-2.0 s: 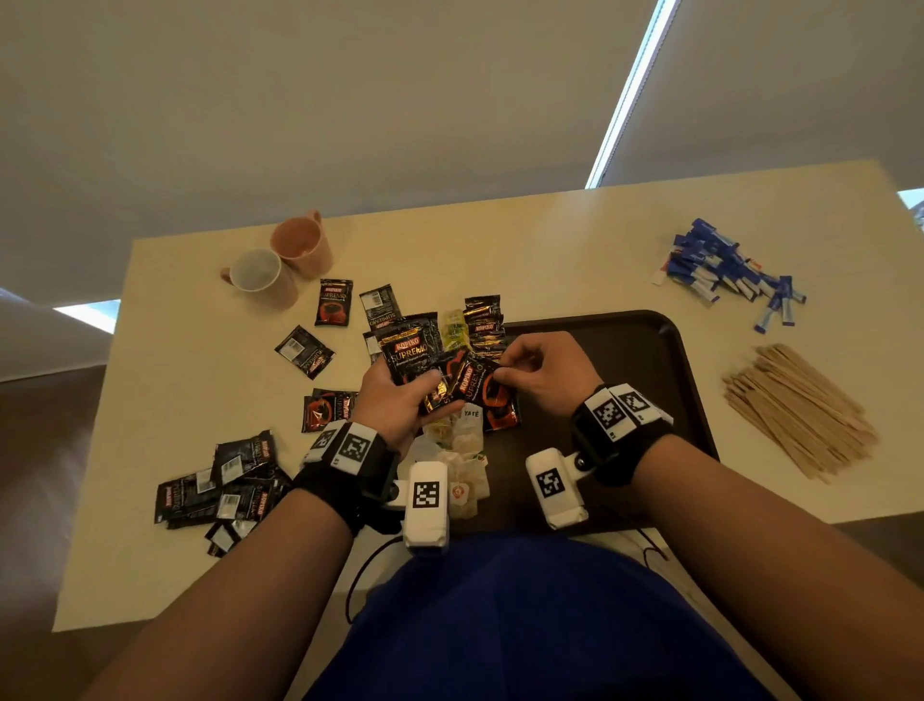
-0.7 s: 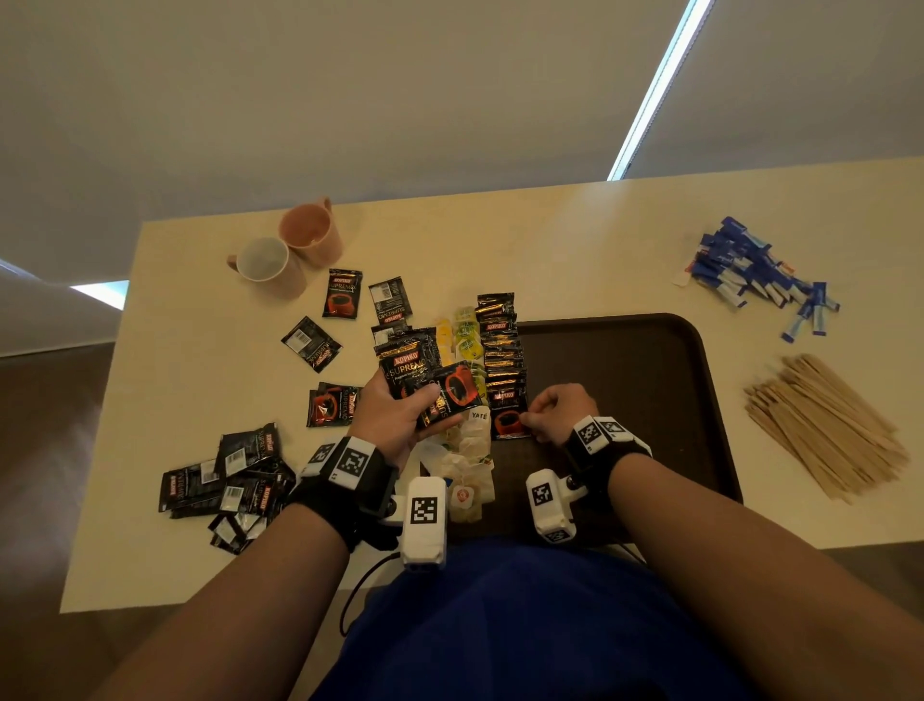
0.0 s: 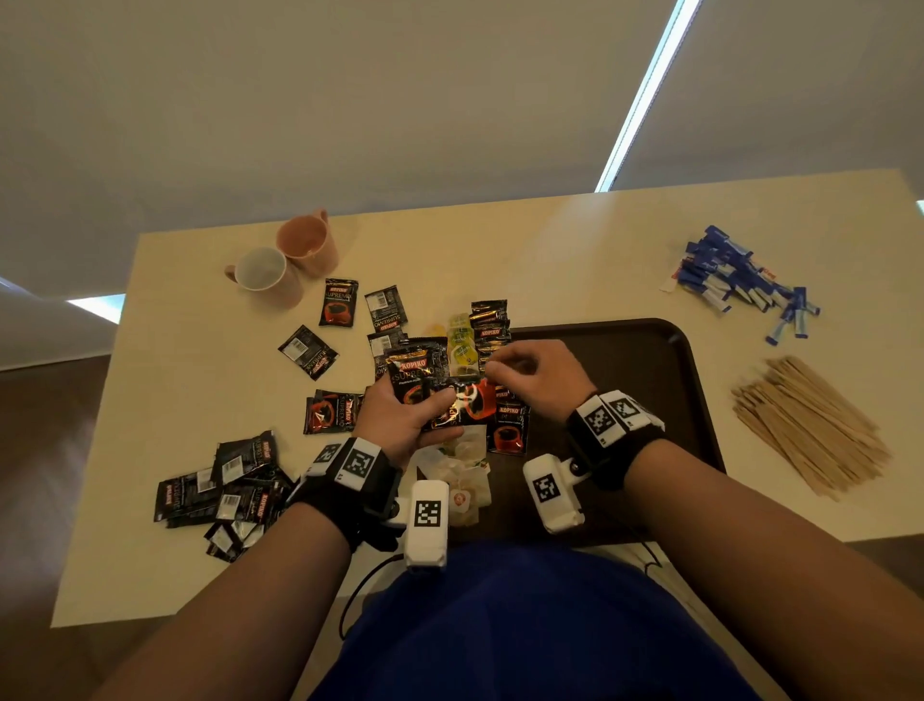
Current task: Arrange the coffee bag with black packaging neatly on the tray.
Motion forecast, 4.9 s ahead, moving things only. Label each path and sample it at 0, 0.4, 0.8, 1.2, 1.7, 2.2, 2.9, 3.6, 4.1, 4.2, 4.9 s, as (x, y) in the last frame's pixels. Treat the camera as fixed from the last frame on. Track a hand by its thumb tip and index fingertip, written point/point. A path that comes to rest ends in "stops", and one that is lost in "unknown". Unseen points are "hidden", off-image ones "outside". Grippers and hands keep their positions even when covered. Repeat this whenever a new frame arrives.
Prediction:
stack of black coffee sachets: (416, 371) (416, 379) (417, 395) (419, 402) (415, 401) (415, 401) (416, 400) (416, 405) (424, 393) stops
black coffee sachet: (469, 400) (482, 389) (525, 436) (518, 441) (512, 424) (509, 428) (512, 426) (505, 429) (504, 439) stops
black coffee sachet: hidden hidden hidden hidden hidden hidden hidden hidden (438, 409) (443, 408) (468, 402)
left hand: (450, 393)/(433, 369) (430, 390)/(431, 372) (431, 404)/(433, 388) (431, 411)/(433, 395) (429, 411)/(429, 392) (429, 410)/(429, 392) (428, 410)/(429, 392) (429, 414)/(430, 398) (445, 418)/(440, 396) (451, 418)/(444, 394) (443, 412)/(442, 389)
right hand: (484, 366)/(486, 363) (502, 382)/(498, 374) (541, 430)/(540, 422) (529, 440)/(534, 425) (526, 419)/(524, 410) (525, 428)/(525, 421) (535, 418)/(526, 409) (523, 429)/(520, 420) (523, 390)/(523, 393) (491, 384)/(496, 390) (479, 400)/(488, 386)

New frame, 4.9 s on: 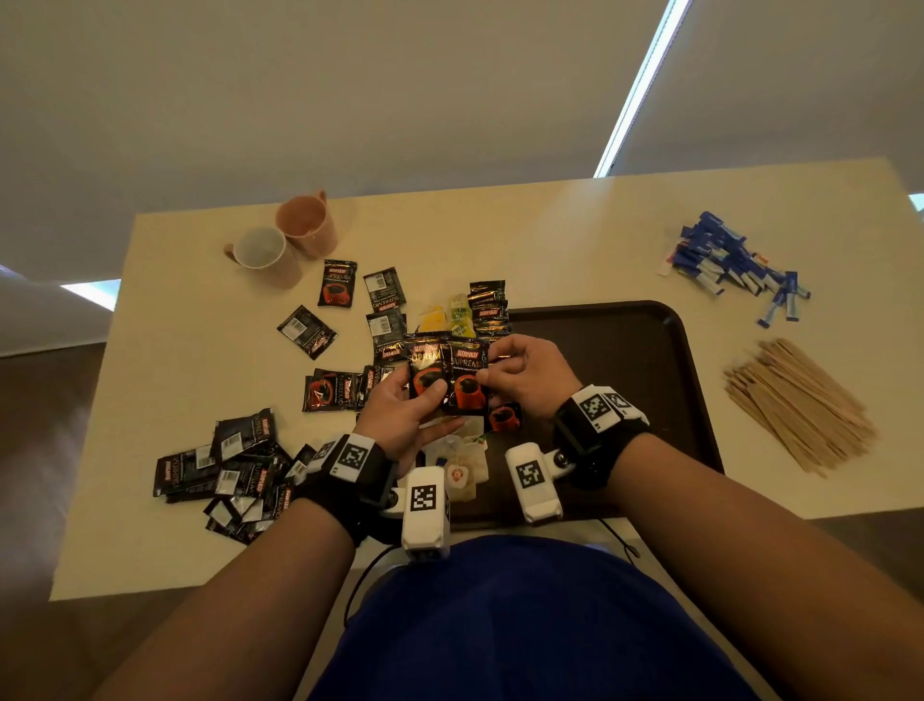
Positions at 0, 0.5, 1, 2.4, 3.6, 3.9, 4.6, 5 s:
stack of black coffee sachets: (424, 367) (401, 364) (409, 378) (429, 379) (450, 424) (451, 420) (515, 445) (503, 434)
black coffee sachet: (466, 376) (499, 376) (505, 426) (502, 421) hidden hidden hidden hidden
black coffee sachet: hidden (440, 368) (447, 382) (473, 386) (500, 426) (500, 429) hidden hidden
left hand: (442, 385)/(441, 363) (420, 381)/(418, 366) (423, 393)/(423, 377) (439, 396)/(438, 376) (449, 441)/(439, 419) (453, 437)/(442, 418) (443, 427)/(435, 412) (422, 425)/(422, 415)
right hand: (477, 374)/(486, 360) (514, 379)/(522, 371) (518, 420)/(526, 413) (482, 374)/(487, 383) (510, 418)/(521, 416) (521, 398)/(526, 402) (527, 437)/(529, 434) (514, 423)/(520, 423)

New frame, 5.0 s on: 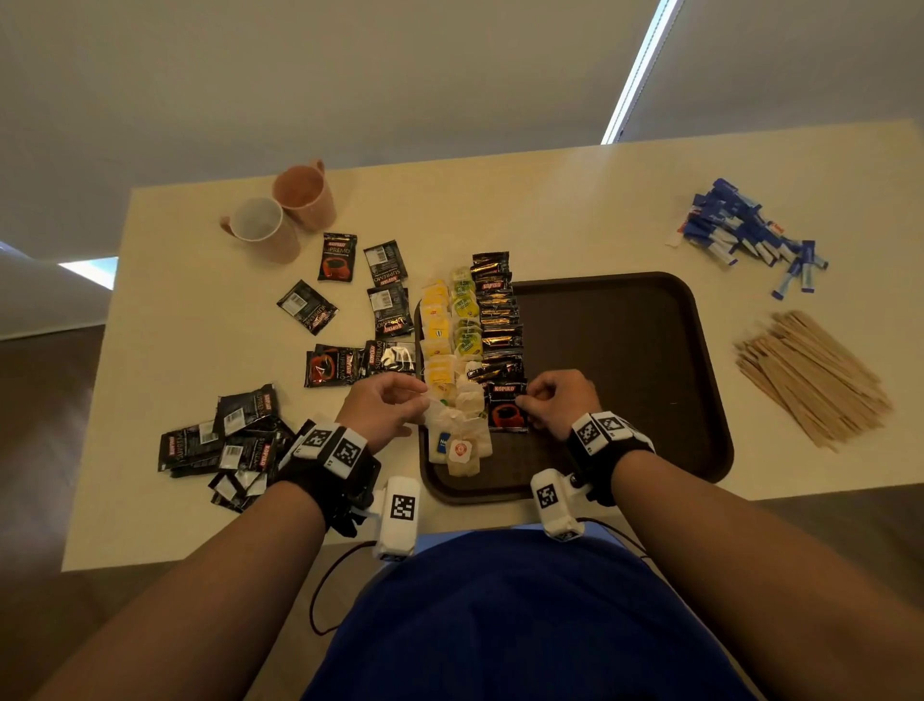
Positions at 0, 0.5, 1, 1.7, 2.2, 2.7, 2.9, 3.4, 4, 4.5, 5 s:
loose heap of black coffee sachets: (253, 467) (253, 467) hidden hidden hidden hidden hidden hidden (304, 468) (325, 438) (322, 445)
black coffee sachet with barcode: (247, 412) (247, 412) (247, 412) (247, 412) (247, 412) (247, 412) (247, 412) (247, 412) (263, 401) (273, 373) (273, 373)
left hand: (425, 399)/(424, 389) (421, 396)/(424, 389) (479, 370)/(488, 362) (481, 366)/(481, 371) (492, 365)/(491, 370) (489, 362)/(489, 368) (490, 363)/(490, 369) (393, 353)/(393, 352) (301, 529)/(308, 417) (317, 440)/(325, 401) (249, 380)/(265, 361)
right hand: (518, 397)/(524, 397) (519, 399)/(522, 394) (534, 401)/(534, 397) (539, 408)/(539, 404) (524, 398)/(530, 396) (526, 400)/(530, 398) (524, 402)/(528, 401) (532, 380)/(538, 385) (422, 365)/(434, 379) (404, 384)/(415, 395) (403, 373)/(416, 384)

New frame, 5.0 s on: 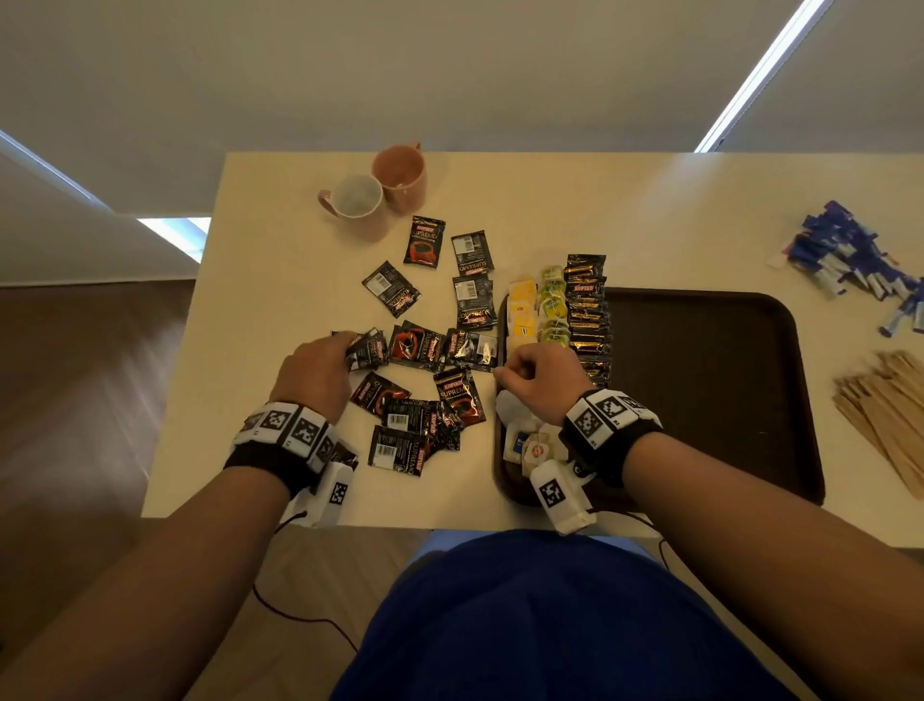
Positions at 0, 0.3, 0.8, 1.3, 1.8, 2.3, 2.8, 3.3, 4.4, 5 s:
bunch of black coffee sachets: (361, 350) (414, 342) (490, 372) (533, 331) (529, 328) (538, 337) (546, 336) (543, 331) (532, 345) (532, 370)
black coffee sachet: hidden hidden hidden hidden hidden hidden hidden hidden (600, 396) (590, 430)
left hand: (344, 357)/(358, 339) (414, 322)/(432, 317) (499, 332)/(510, 319) (534, 288)/(532, 290) (554, 306)/(555, 309) (560, 304)/(573, 310) (568, 325)/(575, 324) (568, 332)/(573, 317) (544, 356)/(539, 335) (542, 381)/(535, 358)
right hand: (495, 368)/(506, 381) (455, 317)/(462, 270) (556, 322)/(547, 327) (551, 313)/(543, 309) (548, 312)/(571, 290) (536, 327)/(560, 283) (540, 374)/(551, 269) (536, 370)/(543, 277) (620, 393)/(614, 391) (606, 431)/(615, 424)

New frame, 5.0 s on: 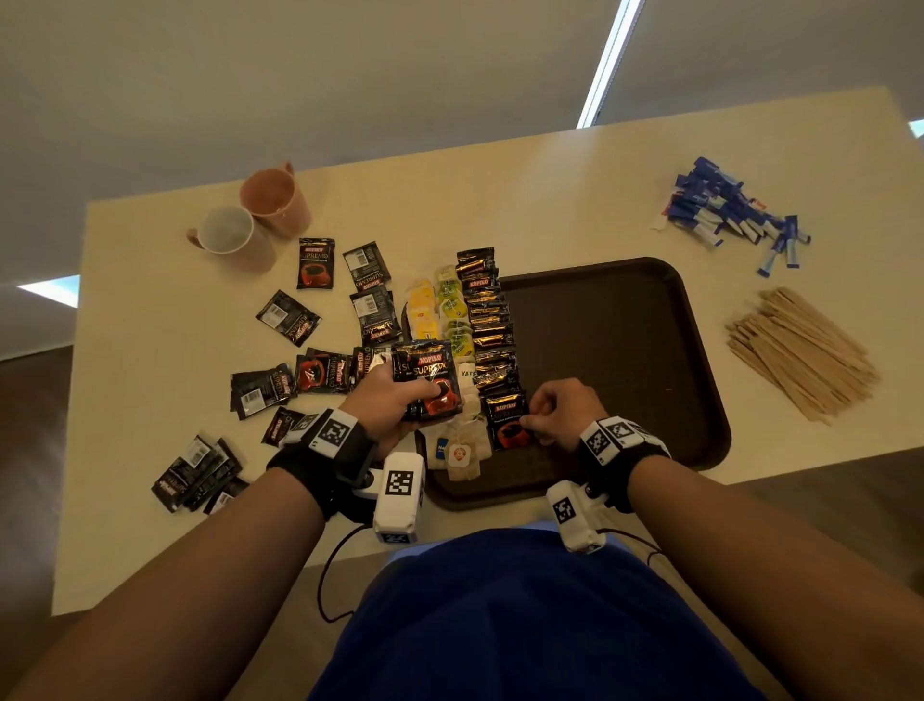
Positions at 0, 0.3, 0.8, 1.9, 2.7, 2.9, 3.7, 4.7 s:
bunch of black coffee sachets: (427, 379) (428, 380) (436, 372) (423, 389) (450, 394) (431, 399) (432, 408) (447, 339)
black coffee sachet: hidden hidden (465, 378) (513, 439) (513, 450) hidden hidden hidden
black coffee sachet: hidden hidden hidden hidden (497, 391) (521, 429) (513, 456) (513, 455)
left hand: (439, 388)/(429, 366) (442, 389)/(432, 369) (472, 393)/(462, 364) (436, 403)/(436, 379) (462, 406)/(465, 384) (434, 410)/(442, 388) (439, 419)/(446, 395) (452, 355)/(462, 336)
right hand: (522, 420)/(530, 411) (522, 423)/(526, 414) (478, 381)/(482, 371) (529, 421)/(535, 417) (519, 391)/(518, 389) (541, 423)/(539, 422) (533, 452)/(535, 455) (538, 327)/(539, 323)

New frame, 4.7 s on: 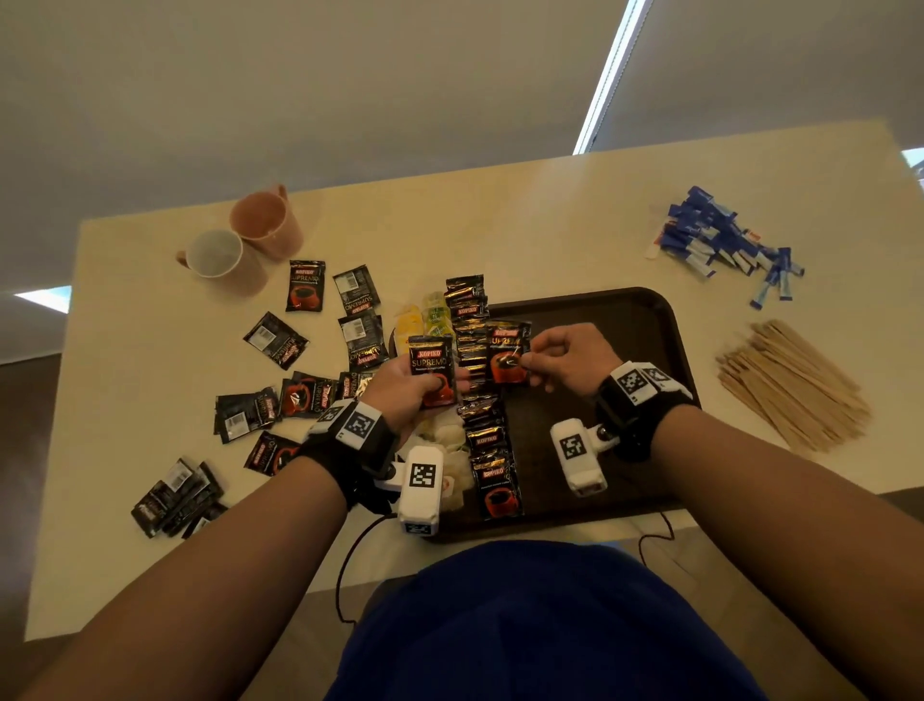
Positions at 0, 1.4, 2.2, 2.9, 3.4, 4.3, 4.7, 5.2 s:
bunch of black coffee sachets: (432, 370) (445, 349) (445, 350) (467, 323) (518, 313) (505, 312) stops
black coffee sachet: (508, 353) (513, 311) (503, 300) (500, 288) stops
small pile of black coffee sachets: (176, 499) (176, 499) (176, 499) (176, 499) (176, 499) (176, 499) (190, 487) (229, 482)
left hand: (437, 386)/(448, 366) (452, 360)/(453, 342) (449, 361)/(451, 342) (468, 334)/(460, 322) (435, 338)/(434, 329) (322, 364)/(322, 355) (220, 475)/(163, 451) (259, 523)/(225, 454)
right hand: (524, 359)/(525, 355) (521, 318)/(532, 320) (512, 309)/(523, 312) (482, 326)/(482, 326) (528, 317)/(531, 314) (486, 299)/(494, 301) (341, 412)/(351, 408) (317, 514)/(308, 440)

